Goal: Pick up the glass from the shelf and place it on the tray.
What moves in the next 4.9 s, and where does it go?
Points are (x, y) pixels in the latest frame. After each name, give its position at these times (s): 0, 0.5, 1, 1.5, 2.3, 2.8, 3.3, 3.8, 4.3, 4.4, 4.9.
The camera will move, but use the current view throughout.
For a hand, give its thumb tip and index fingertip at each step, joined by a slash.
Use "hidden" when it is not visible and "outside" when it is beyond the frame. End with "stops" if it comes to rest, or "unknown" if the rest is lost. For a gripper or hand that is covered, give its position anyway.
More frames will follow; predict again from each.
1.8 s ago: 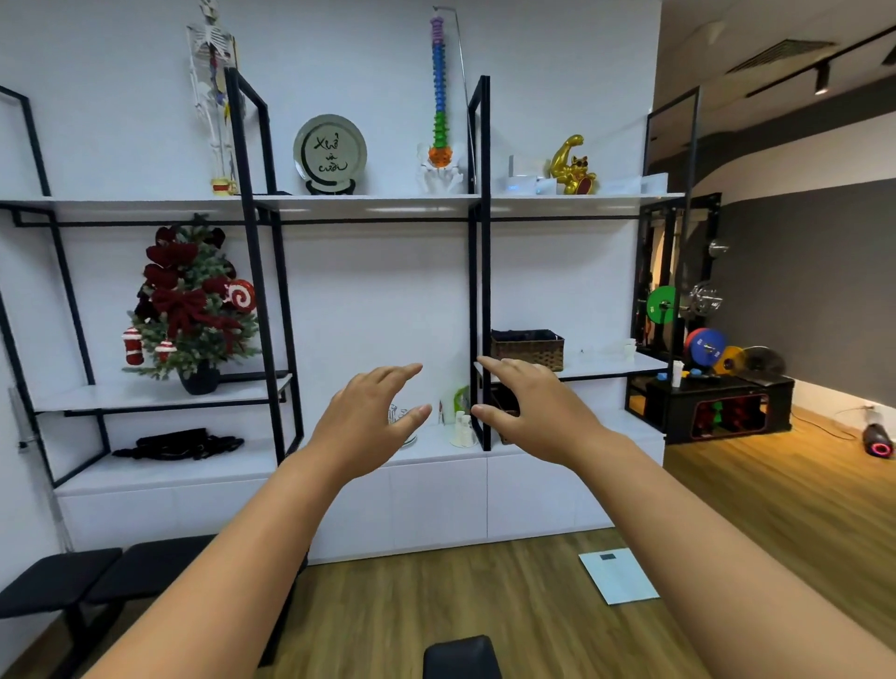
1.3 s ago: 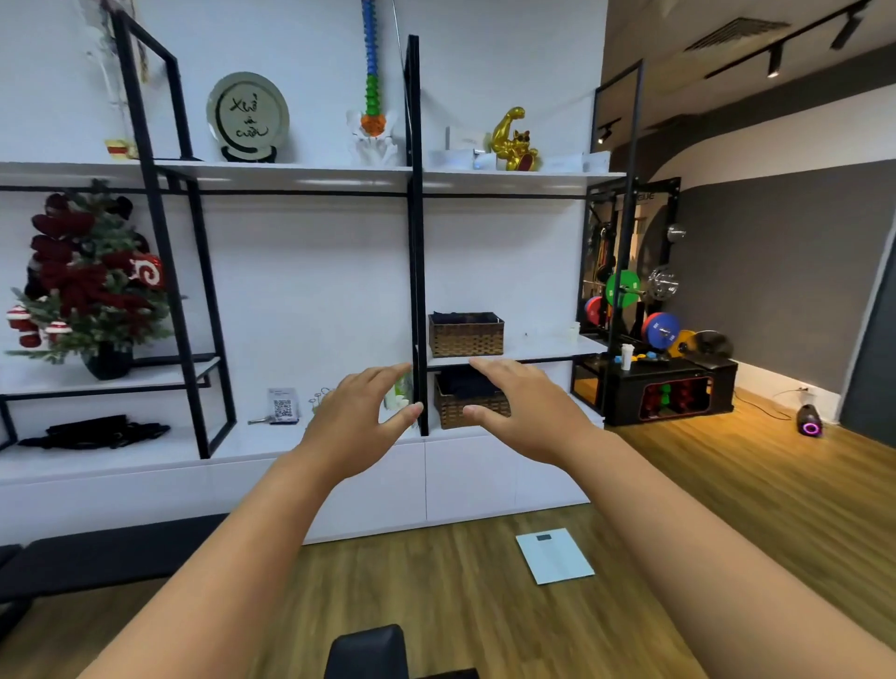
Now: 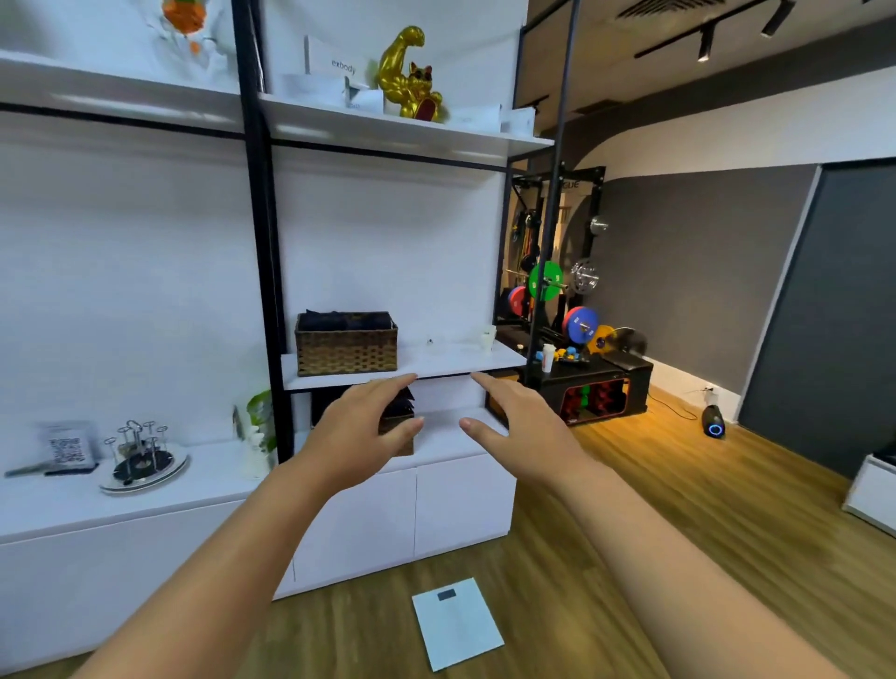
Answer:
clear drinking glass: (433, 343) (433, 343) (433, 343) (433, 343) (433, 343) (433, 343) (433, 343) (437, 340) (459, 301) (464, 291) (446, 281)
left hand: (418, 414)/(410, 370) (467, 364)/(454, 333) (448, 338)/(441, 317) (429, 317)/(425, 300) (437, 325)/(427, 308) (431, 333)/(419, 318) (423, 346)/(410, 332) (430, 345)/(417, 330) (458, 316)/(443, 300) (462, 308)/(447, 292) (451, 291)/(442, 272)
right hand: (464, 414)/(476, 365) (495, 360)/(498, 328) (470, 337)/(474, 316) (451, 316)/(458, 300) (449, 323)/(457, 312) (431, 335)/(448, 327) (423, 341)/(443, 334) (429, 341)/(442, 336) (452, 301)/(465, 293) (456, 292)/(469, 284) (436, 285)/(444, 275)

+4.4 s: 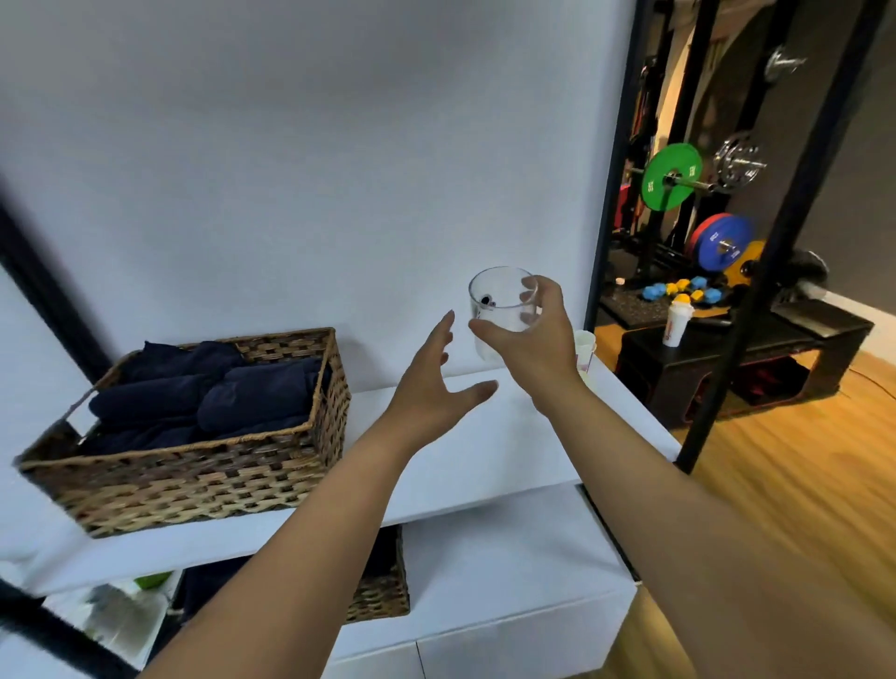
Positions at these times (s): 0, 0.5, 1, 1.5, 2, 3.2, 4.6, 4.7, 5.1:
clear drinking glass: (503, 309) (373, 366) outside hidden hidden outside outside outside outside
left hand: (494, 384)/(448, 314) (388, 433)/(331, 333) unknown
right hand: (473, 322)/(521, 283) (314, 405)/(378, 318) unknown

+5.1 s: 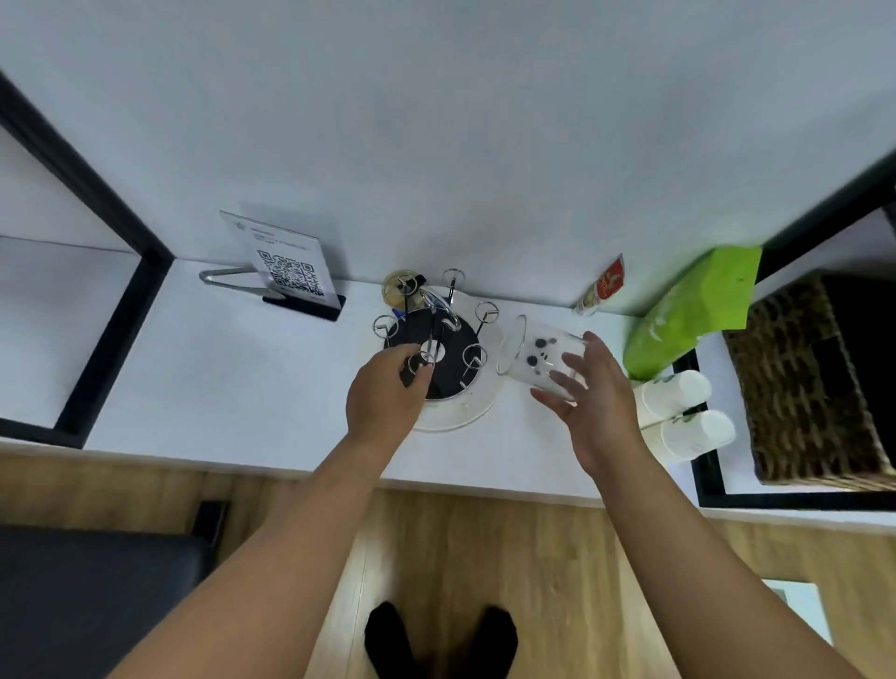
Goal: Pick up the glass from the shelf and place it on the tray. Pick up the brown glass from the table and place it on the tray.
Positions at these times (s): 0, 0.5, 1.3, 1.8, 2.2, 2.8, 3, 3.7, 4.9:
clear drinking glass: (542, 356) (496, 352) (466, 361) (457, 368) (453, 370) (437, 376) stops
left hand: (429, 366)/(419, 349) (425, 365)/(414, 347) (421, 367)/(411, 349) (413, 363)/(406, 344) (404, 360)/(402, 339) (386, 350)/(395, 326) (384, 347)/(392, 324) (387, 341)/(381, 320) unknown
right hand: (583, 344)/(580, 334) (487, 354)/(511, 307) (448, 385)/(464, 338) (434, 393)/(458, 342) (437, 380)/(464, 340) (459, 354)/(477, 329) (455, 360)/(475, 332) (457, 359)/(481, 324) unknown

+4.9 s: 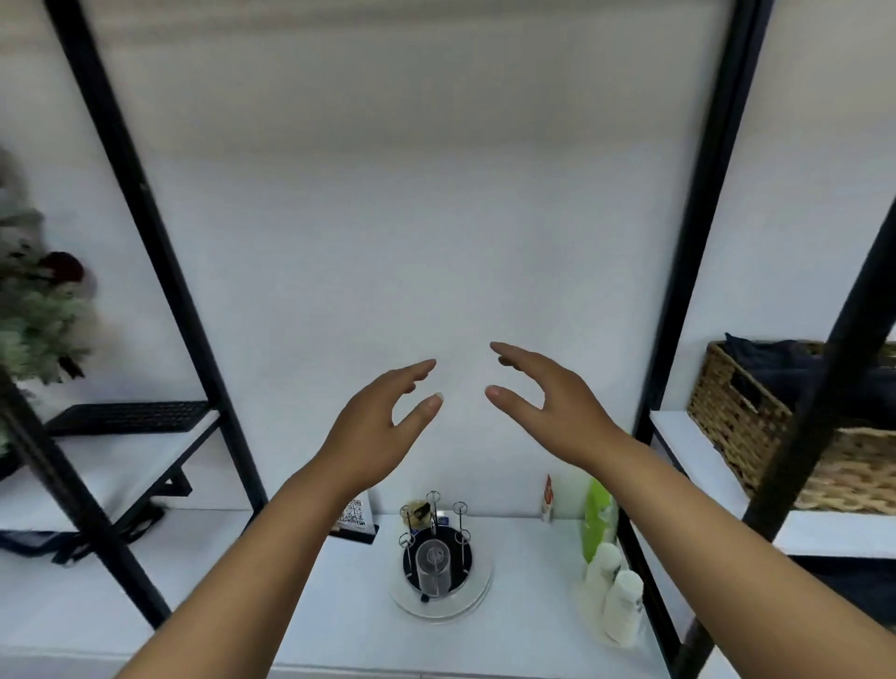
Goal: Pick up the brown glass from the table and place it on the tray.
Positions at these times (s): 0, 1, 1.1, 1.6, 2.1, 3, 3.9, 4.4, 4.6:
left hand: (435, 396)/(433, 360) (627, 449)/(635, 387) (709, 474)/(721, 408) outside unknown
right hand: (493, 387)/(495, 342) (765, 464)/(786, 383) outside unknown

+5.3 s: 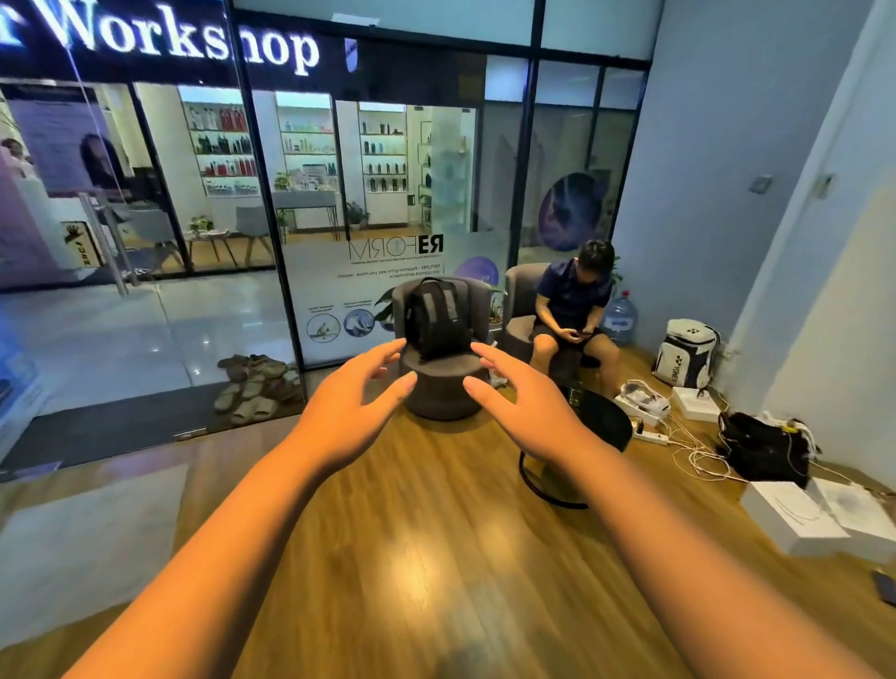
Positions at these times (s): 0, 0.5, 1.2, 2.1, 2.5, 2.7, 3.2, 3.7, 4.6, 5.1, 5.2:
left hand: (410, 371)/(405, 333) (386, 301)/(391, 281) (427, 278)/(430, 268) (474, 285)/(485, 278) (504, 296)/(516, 290) (514, 300)/(527, 294) (520, 317)/(536, 314) (525, 363)/(541, 363) (535, 397)/(554, 395) stops
right hand: (465, 375)/(471, 338) (422, 307)/(437, 289) (449, 283)/(460, 277) (493, 299)/(514, 298) (517, 314)/(537, 314) (529, 315)/(549, 314) (523, 329)/(546, 333) (528, 371)/(548, 383) (540, 401)/(557, 413) stops

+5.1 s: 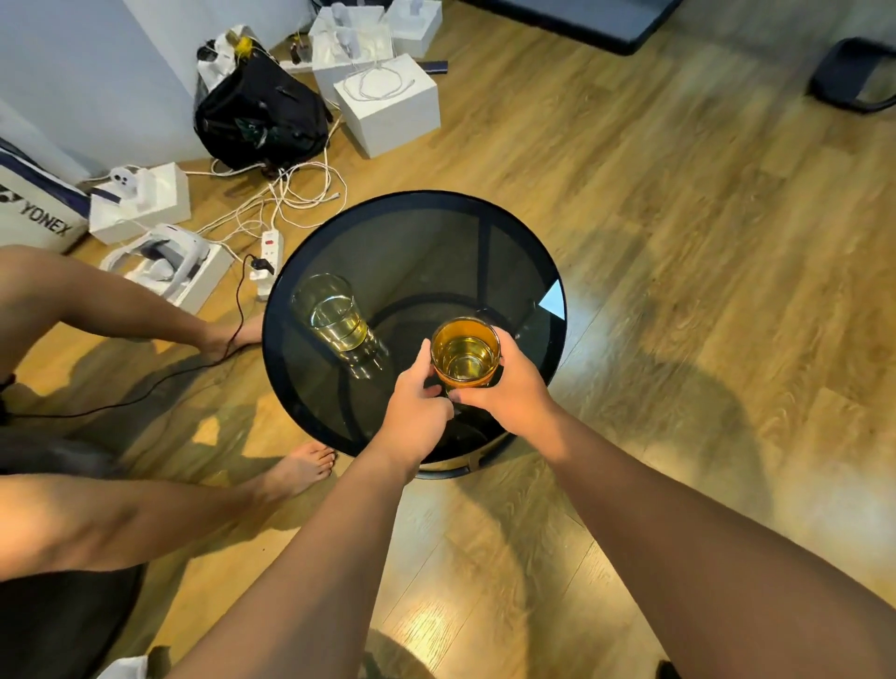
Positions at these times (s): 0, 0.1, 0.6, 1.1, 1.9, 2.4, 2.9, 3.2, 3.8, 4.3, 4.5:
brown drinking glass: (465, 354) (469, 356) (573, 246) hidden hidden hidden hidden hidden hidden hidden hidden
left hand: (447, 415)/(454, 329) (449, 409)/(458, 327) (524, 281)/(543, 200) unknown
right hand: (446, 395)/(476, 329) (448, 396)/(477, 330) (529, 310)/(592, 217) unknown

